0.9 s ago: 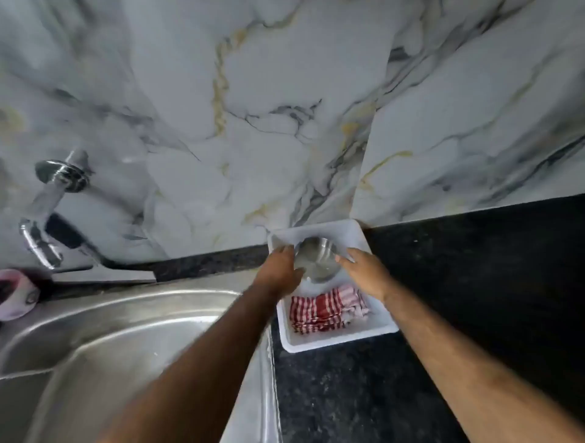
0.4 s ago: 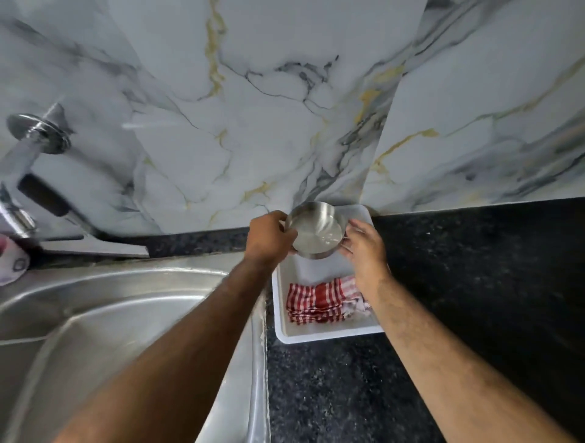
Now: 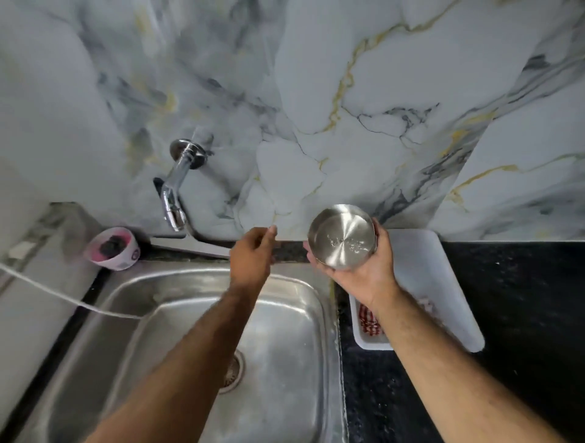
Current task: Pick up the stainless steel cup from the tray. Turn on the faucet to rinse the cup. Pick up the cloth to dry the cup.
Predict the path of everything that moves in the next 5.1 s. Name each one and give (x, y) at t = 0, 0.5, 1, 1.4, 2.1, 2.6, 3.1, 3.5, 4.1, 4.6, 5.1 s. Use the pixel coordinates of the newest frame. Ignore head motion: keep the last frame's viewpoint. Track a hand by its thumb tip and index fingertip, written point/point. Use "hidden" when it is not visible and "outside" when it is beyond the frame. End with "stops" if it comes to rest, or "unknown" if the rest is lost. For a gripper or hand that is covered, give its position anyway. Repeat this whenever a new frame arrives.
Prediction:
stainless steel cup: (342, 237) (223, 249) (205, 245) (204, 245) (204, 246) (189, 275) (227, 292) (411, 253) (474, 261) (378, 239) (298, 215)
red and white checked cloth: (377, 319) (377, 319) (377, 319) (377, 319) (377, 319) (377, 319) (377, 319) (377, 319) (391, 283) (358, 275) (295, 261)
left hand: (281, 227)/(283, 239) (189, 201)/(163, 206) (188, 206)/(164, 211) (190, 208)/(167, 213) (194, 208)/(170, 218) (195, 204)/(170, 215) (187, 203)/(170, 221) (324, 284)/(324, 289) (399, 271)/(396, 262) (365, 253)/(361, 265) (291, 235)/(296, 248)
right hand: (368, 219)/(326, 224) (240, 231)/(218, 234) (219, 229)/(188, 229) (215, 234)/(187, 234) (213, 234)/(190, 228) (177, 260)/(185, 244) (208, 284)/(221, 264) (435, 241)/(395, 236) (513, 249)/(477, 240) (386, 220)/(380, 202) (295, 195)/(301, 169)

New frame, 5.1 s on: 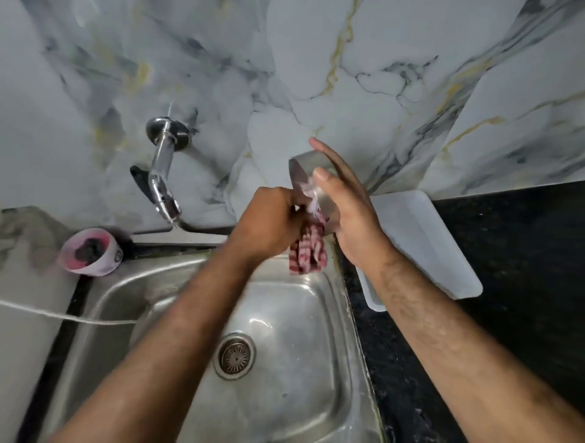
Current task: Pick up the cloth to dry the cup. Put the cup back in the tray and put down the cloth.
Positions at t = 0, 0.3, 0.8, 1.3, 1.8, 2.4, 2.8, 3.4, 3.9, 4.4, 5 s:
stainless steel cup: (314, 187) (281, 193) (288, 203) (304, 229) (281, 239) (291, 252) (289, 239) (283, 215) (265, 219) (352, 215) (390, 228)
red and white checked cloth: (309, 237) (272, 211) (271, 229) (266, 231) (245, 217) (251, 234) (235, 240) (227, 217) (291, 225) (258, 258) (298, 251)
left hand: (303, 211)/(311, 223) (263, 188)/(271, 188) (276, 199)/(279, 195) (261, 205)/(265, 211) (223, 191)/(237, 185) (240, 199)/(255, 208) (210, 218)/(224, 203) (208, 195)/(220, 199) (275, 238)/(275, 219) (241, 230)/(268, 229) (297, 248)/(297, 241)
right hand: (313, 166)/(310, 137) (269, 171)/(271, 142) (279, 174)/(277, 157) (304, 211)/(274, 221) (299, 194)/(305, 239) (314, 219)/(291, 227) (318, 197)/(292, 208) (307, 188)/(280, 196) (300, 220)/(272, 211) (354, 184)/(349, 203) (371, 248)/(383, 247)

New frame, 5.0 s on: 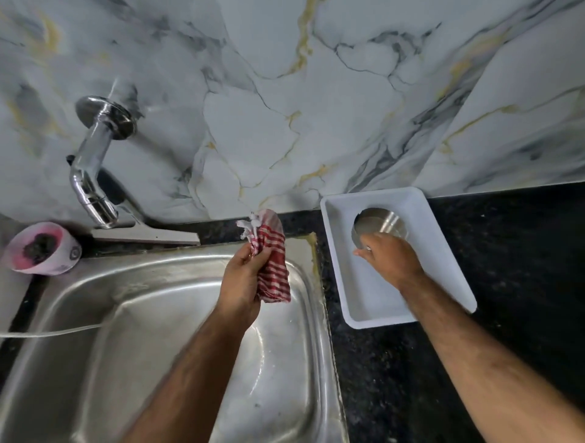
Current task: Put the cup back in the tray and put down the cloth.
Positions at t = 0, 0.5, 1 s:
stainless steel cup: (378, 229) (385, 228) (394, 226)
red and white checked cloth: (270, 256) (370, 225) (403, 256)
left hand: (267, 253)/(269, 244) (347, 243)/(363, 204) (383, 258)/(377, 249)
right hand: (355, 251)/(369, 251) (360, 198)/(341, 210) (432, 251)/(423, 243)

